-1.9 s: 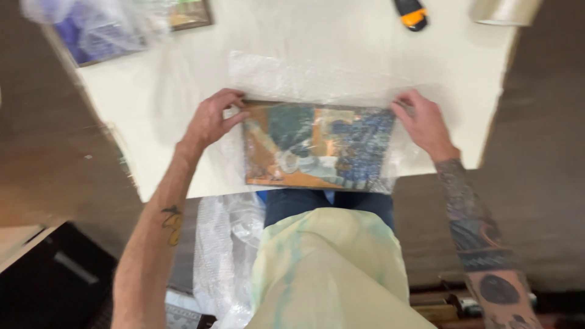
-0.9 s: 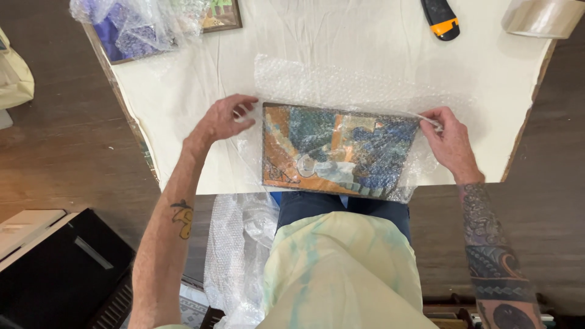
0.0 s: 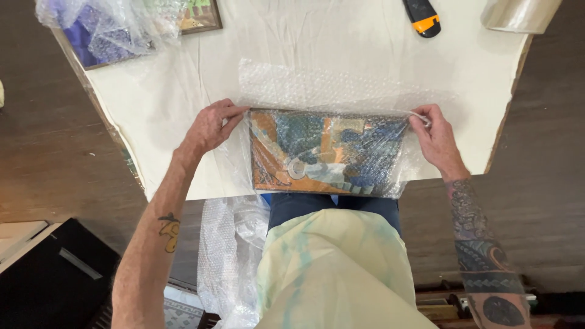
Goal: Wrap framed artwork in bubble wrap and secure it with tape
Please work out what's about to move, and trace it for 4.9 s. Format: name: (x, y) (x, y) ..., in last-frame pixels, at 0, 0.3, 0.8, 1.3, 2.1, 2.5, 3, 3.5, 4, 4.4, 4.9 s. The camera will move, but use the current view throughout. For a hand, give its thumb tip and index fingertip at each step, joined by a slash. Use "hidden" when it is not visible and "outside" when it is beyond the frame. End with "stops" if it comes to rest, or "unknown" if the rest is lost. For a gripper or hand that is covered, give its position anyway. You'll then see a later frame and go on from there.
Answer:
framed orange and blue painting: (326, 153) (328, 153) (333, 144) (334, 141) (337, 142) (344, 142) (328, 195) (323, 198) (335, 196) (343, 214) (340, 217)
clear bubble wrap sheet: (331, 128) (333, 128) (340, 115) (343, 112) (358, 100) (368, 81) (359, 141) (367, 209) (367, 209) (367, 209) (345, 138)
left hand: (241, 117)/(248, 111) (247, 112)/(252, 107) (251, 95)/(253, 95) (262, 105)/(264, 87) (261, 103)/(262, 96) (248, 116)/(250, 113) (239, 222)/(241, 216) (241, 220)/(243, 215) (241, 226)/(243, 223) (236, 237)/(238, 232) (267, 160)/(264, 154)
right hand: (411, 117)/(414, 112) (412, 113)/(411, 112) (420, 98)/(426, 99) (421, 97)/(423, 94) (437, 108)/(447, 104) (458, 126)/(471, 127) (442, 249)/(431, 244) (345, 235)/(346, 221) (370, 241)/(366, 225) (387, 257)/(381, 240) (372, 260)/(367, 246)

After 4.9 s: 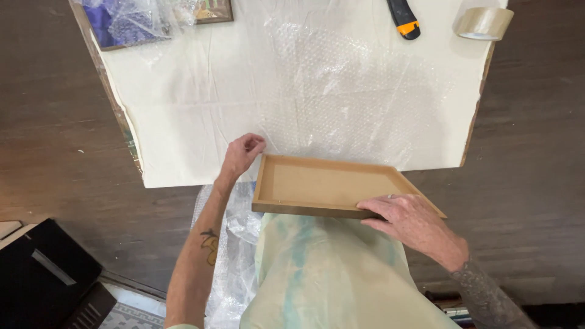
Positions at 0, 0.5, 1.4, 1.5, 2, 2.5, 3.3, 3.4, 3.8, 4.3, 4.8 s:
framed orange and blue painting: (335, 186) (341, 193) (360, 195) (360, 187) (331, 149) (330, 147) (343, 148) (337, 149) (339, 151) (341, 149) (345, 146)
clear bubble wrap sheet: (343, 110) (340, 109) (338, 107) (339, 107) (340, 100) (358, 105) (375, 101) (374, 100) (373, 106) (365, 112) (362, 105)
left hand: (266, 145)/(264, 139) (269, 140)/(257, 128) (271, 128)/(251, 128) (264, 129)/(253, 128) (295, 209)/(300, 192) (334, 227)/(338, 225) (357, 156)/(353, 147) (333, 180)/(332, 155) (273, 160)/(280, 155) (259, 123)/(244, 113) (305, 157)/(310, 119)
right hand: (364, 223)/(360, 212) (370, 226)/(367, 219) (392, 233)/(383, 213) (393, 228)/(386, 208) (365, 188)/(359, 173) (350, 182)/(348, 165) (404, 194)/(409, 183) (415, 191)/(418, 181) (434, 190)/(437, 179) (439, 163)/(438, 158) (426, 157)/(427, 151)

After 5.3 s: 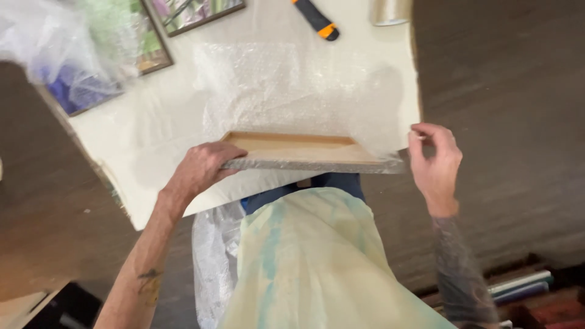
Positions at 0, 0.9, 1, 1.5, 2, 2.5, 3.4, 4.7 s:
framed orange and blue painting: (302, 153) (294, 112) (294, 112) (293, 114) (297, 115) (283, 118) stops
clear bubble wrap sheet: (297, 114) (290, 112) (291, 112) (291, 115) (293, 116) (279, 120) stops
roll of packing tape: (390, 12) (390, 12) (390, 12) (390, 12) (390, 12) (390, 12) (386, 14) (372, 28)
left hand: (240, 170)/(243, 155) (241, 73)/(228, 73) (240, 75)/(223, 76) (237, 70)/(217, 77) (245, 84)/(252, 73) (359, 53)/(348, 26) (401, 14)/(389, 5) (370, 16)/(358, 9)
right hand: (414, 132)/(414, 127) (348, 67)/(354, 63) (344, 67)/(350, 64) (342, 67)/(359, 66) (349, 68)/(350, 64) (380, 80)/(380, 74) (398, 18)/(389, 19) outside

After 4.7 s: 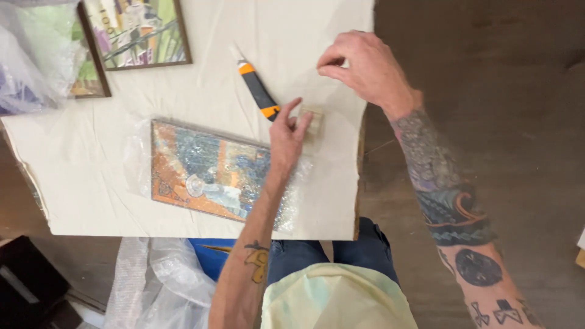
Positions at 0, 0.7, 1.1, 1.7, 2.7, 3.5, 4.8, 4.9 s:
black and orange utility knife: (255, 86) (255, 86) (261, 101) (363, 102) (332, 104) (378, 97) (354, 80) (350, 69)
roll of packing tape: (310, 126) (308, 117) (307, 116) (304, 114) (306, 114) (305, 114) (314, 106) (311, 92)
strip of clear tape: hidden (329, 67) (331, 55) (316, 54) (315, 59) (313, 49) hidden hidden
left hand: (310, 114)/(303, 100) (319, 107)/(323, 67) (323, 99)/(326, 61) (300, 99)/(306, 59) (299, 102)/(307, 58) (295, 101)/(303, 58) (316, 79)/(297, 33) (313, 69)/(284, 25)
right hand: (319, 69)/(322, 70) (329, 58)/(329, 53) (244, 91)/(253, 72) (352, 115)/(356, 80) (326, 114)/(328, 87) (369, 106)/(372, 85) (350, 83)/(347, 72) (343, 84)/(338, 65)

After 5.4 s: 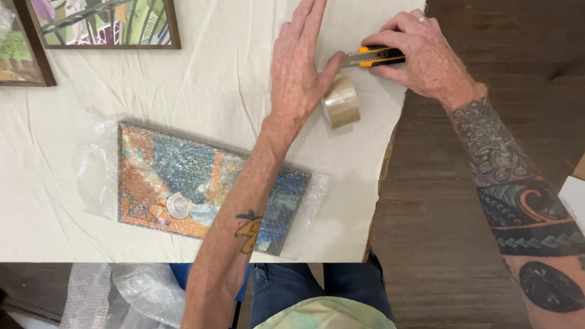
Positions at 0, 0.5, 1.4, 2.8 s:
strip of clear tape: hidden (297, 34) (240, 166) (274, 217)
left hand: (340, 54)/outside (297, 95)/(274, 33) (218, 204)/(212, 118) (221, 169)/(230, 148)
right hand: (372, 70)/(364, 44) (326, 91)/(322, 20) (249, 192)/(251, 181) (279, 232)/(276, 227)

